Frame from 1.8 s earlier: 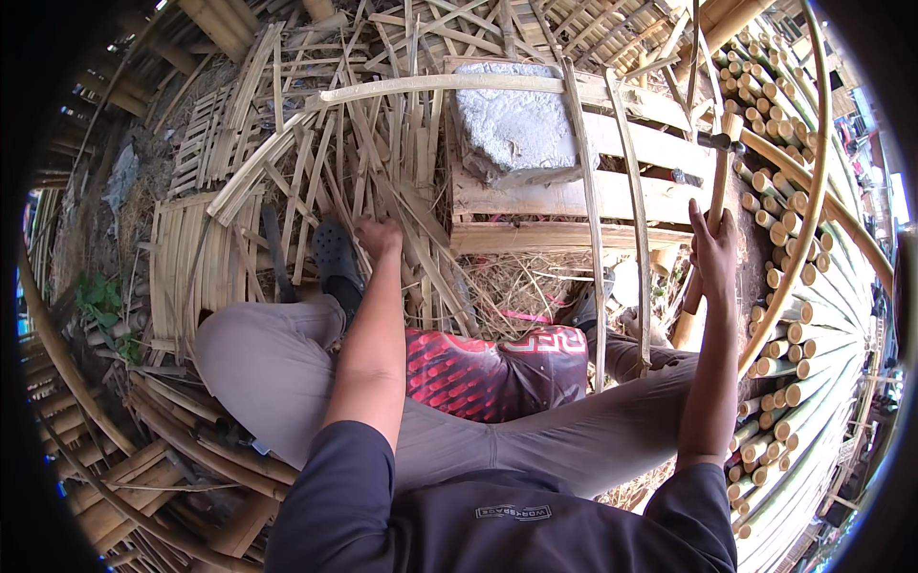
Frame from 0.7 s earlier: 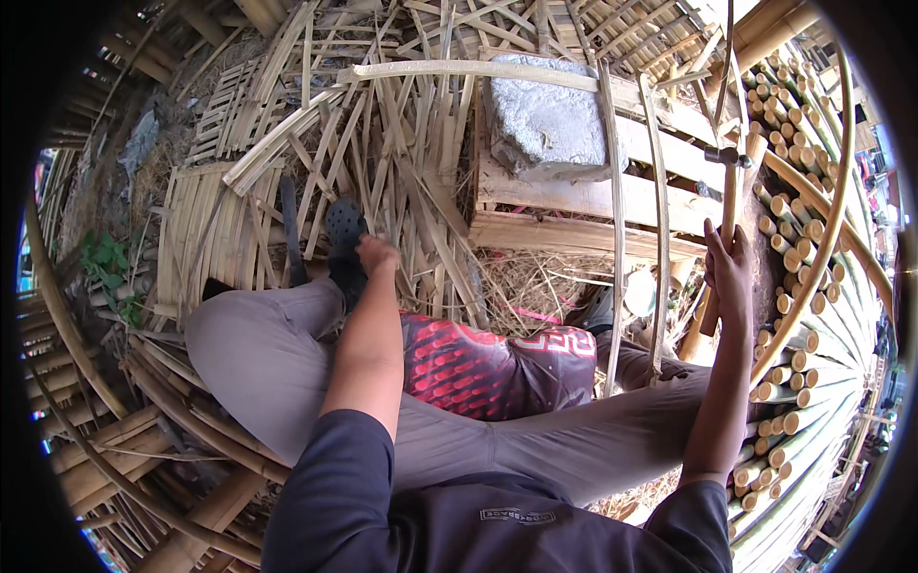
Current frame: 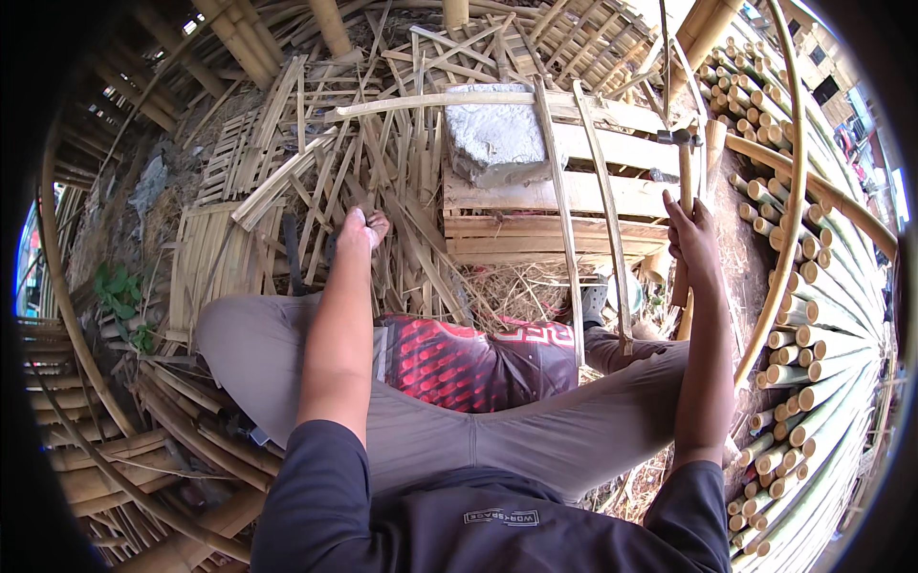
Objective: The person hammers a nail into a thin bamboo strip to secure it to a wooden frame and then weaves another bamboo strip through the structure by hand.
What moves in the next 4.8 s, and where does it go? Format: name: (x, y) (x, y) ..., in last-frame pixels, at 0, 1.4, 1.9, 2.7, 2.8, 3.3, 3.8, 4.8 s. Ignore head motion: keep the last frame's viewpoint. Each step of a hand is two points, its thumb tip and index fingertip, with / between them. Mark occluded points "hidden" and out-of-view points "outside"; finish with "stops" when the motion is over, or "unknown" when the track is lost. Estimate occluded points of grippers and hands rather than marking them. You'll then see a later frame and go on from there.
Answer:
wooden-handled hammer: (686, 203) (688, 212) (672, 213) (671, 212) (667, 209) (669, 214) (671, 218) (669, 195)
flat bamboo strip with a node: (281, 172) (281, 172) (281, 172) (281, 172) (281, 172) (281, 172) (281, 172) (294, 121)
left hand: (364, 201)/(369, 211) (324, 265)/(313, 249) (320, 264)/(312, 259) (319, 272)/(313, 271) (312, 271)/(307, 269) (310, 243)/(305, 236) (301, 240)/(296, 235) (280, 92)/(276, 95)
right hand: (665, 196)/(677, 211) (675, 216)/(680, 229) (662, 220)/(668, 230) (660, 219)/(667, 230) (657, 217)/(664, 228) (658, 221)/(664, 233) (659, 220)/(666, 231) (656, 197)/(662, 209)

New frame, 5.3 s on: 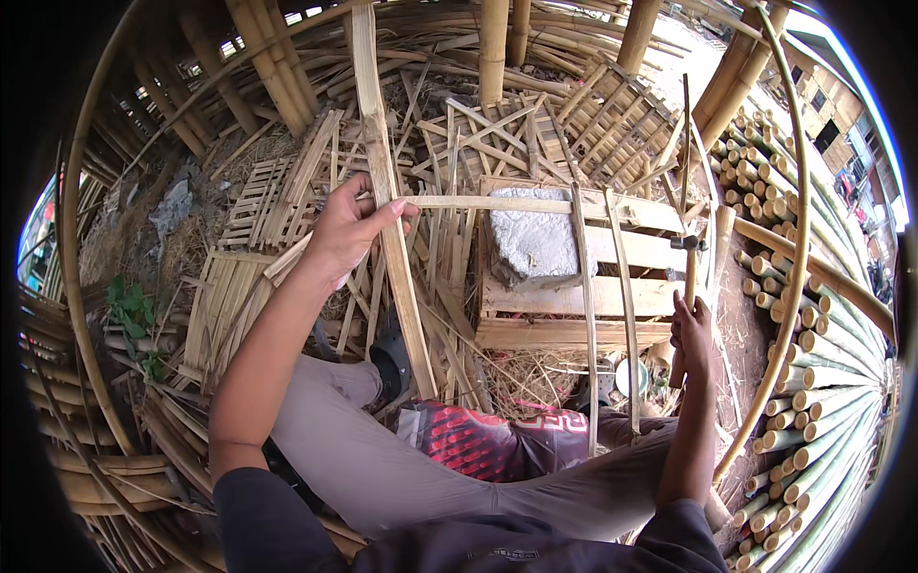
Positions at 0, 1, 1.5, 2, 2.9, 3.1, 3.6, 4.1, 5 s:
wooden-handled hammer: (690, 294) (657, 313) (642, 311) (632, 323) stops
flat bamboo strip with a node: (387, 201) (406, 262) (443, 265) (463, 275) (554, 277) (554, 280) (547, 274) (542, 276) (488, 249)
left hand: (402, 199)/(397, 182) (426, 236)/(436, 236) (436, 234)/(464, 254) (430, 228)/(478, 246) (533, 352)/(522, 350) (533, 351)/(523, 350) (527, 348)/(515, 349) (525, 348)/(514, 351) (471, 231)/(492, 239)
right hand: (677, 293)/(681, 306) (654, 316)/(658, 324) (647, 312)/(657, 302) (484, 410)/(473, 386) (526, 383)/(525, 360) (526, 385)/(525, 359) (527, 379)/(519, 355) (528, 375)/(517, 351) (503, 401)/(501, 392)

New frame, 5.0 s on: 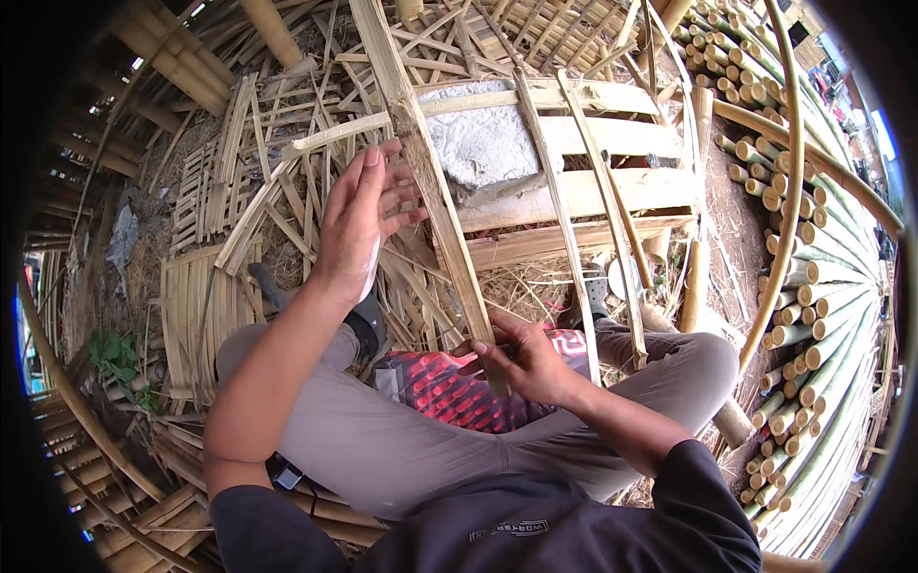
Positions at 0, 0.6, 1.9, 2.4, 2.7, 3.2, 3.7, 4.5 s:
flat bamboo strip with a node: (425, 165) (434, 193) (346, 138) (439, 177) (419, 162) (350, 141) (358, 145) (321, 146)
left hand: (372, 148)/(411, 150) (433, 211)/(448, 215) (340, 156)/(362, 168) (423, 214)/(434, 219) (405, 188)/(420, 206) (333, 150)/(364, 161) (340, 146)/(376, 160) (308, 161)/(338, 167)
right hand: (477, 345)/(473, 333) (561, 119)/(568, 91) (557, 121)/(556, 108) (559, 9)/(567, 27) (560, 32)/(555, 47) (527, 152)/(515, 158) (472, 203)/(474, 207) (524, 236)/(547, 173)

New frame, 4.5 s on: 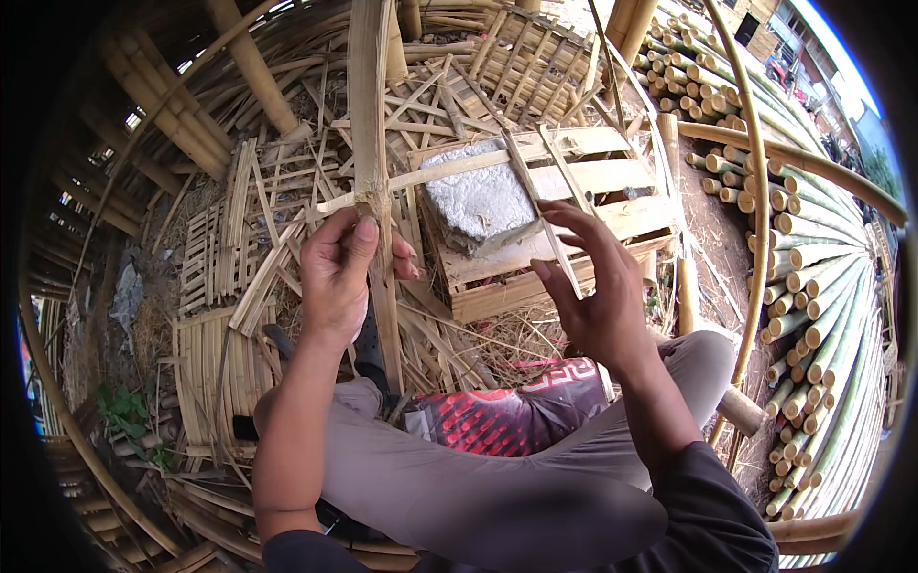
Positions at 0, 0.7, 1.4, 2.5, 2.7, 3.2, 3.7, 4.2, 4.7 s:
flat bamboo strip with a node: (373, 208) (368, 221) (439, 221) (384, 208) (429, 215) (441, 239) (429, 220) (345, 202) (443, 227)
left hand: (365, 220)/(386, 225) (351, 211)/(375, 221) (427, 244)/(441, 246) (380, 224)/(399, 228) (428, 237)/(433, 240) (447, 260)/(447, 260) (430, 242)/(436, 248) (344, 212)/(361, 218) (438, 248)/(442, 250)
right hand: (540, 269)/(552, 219) (503, 193)/(495, 184) (508, 115)/(520, 105) (501, 299)/(504, 271) (503, 148)/(522, 141) (485, 104)/(500, 113) (498, 139)/(499, 143) (486, 303)/(491, 290) (551, 173)/(558, 147)

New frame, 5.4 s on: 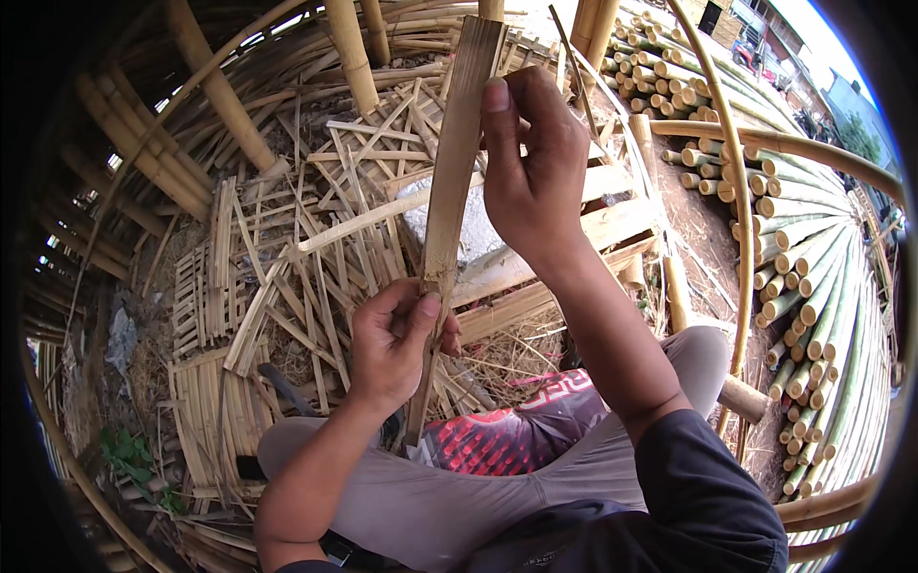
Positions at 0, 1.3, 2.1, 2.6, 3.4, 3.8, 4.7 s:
flat bamboo strip with a node: (439, 265) (432, 265) (388, 243) (273, 260) (377, 270) (411, 290) (456, 283)
left hand: (432, 295)/(438, 310) (424, 290)/(434, 293) (375, 263)/(405, 267) (242, 247)/(270, 239) (365, 256)/(376, 258) (409, 275)/(425, 282) (474, 314)/(471, 282)
right hand: (487, 89)/(492, 108) (509, 104)/(494, 123) (540, 251)/(534, 245) (479, 355)/(482, 354) (416, 367)/(438, 348) (451, 361)/(452, 359) (626, 54)/(609, 51)

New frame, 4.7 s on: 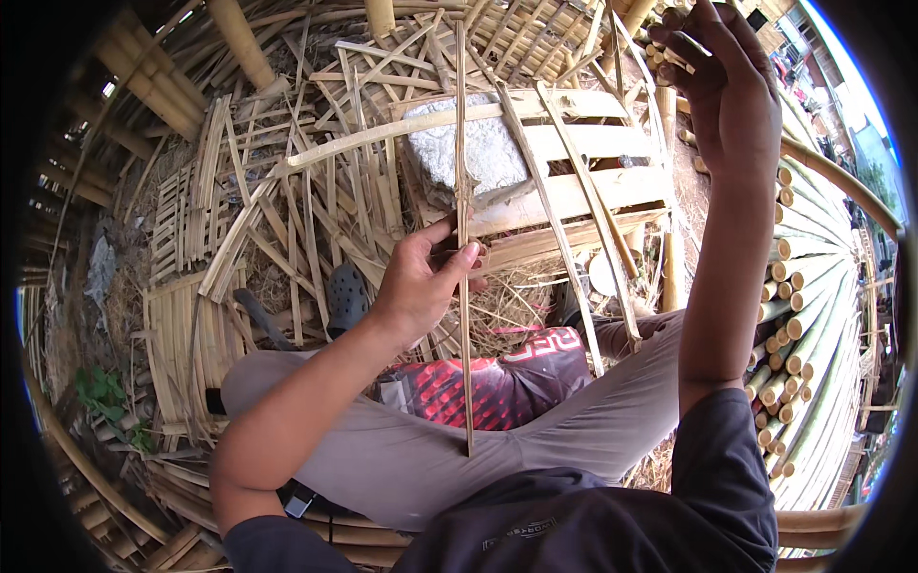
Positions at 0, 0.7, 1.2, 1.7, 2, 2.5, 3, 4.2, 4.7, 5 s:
flat bamboo strip with a node: (462, 215) (482, 209) (473, 197) (481, 198) (488, 197) (499, 210) (482, 200) (502, 203) stops
left hand: (479, 251)/(478, 216) (495, 288)/(495, 211) (488, 279)/(464, 200) (498, 289)/(485, 203) (498, 291)/(486, 202) (498, 304)/(507, 223) (483, 296)/(492, 219) (499, 303)/(502, 217) stops
right hand: (706, 17)/(687, 7) (528, 196)/(536, 175) (498, 120)/(500, 119) (488, 87)/(488, 92) (509, 82)/(505, 94) (565, 71)/(559, 66) (718, 9)/(709, 10) outside (560, 3)/outside (560, 28)/(549, 4)

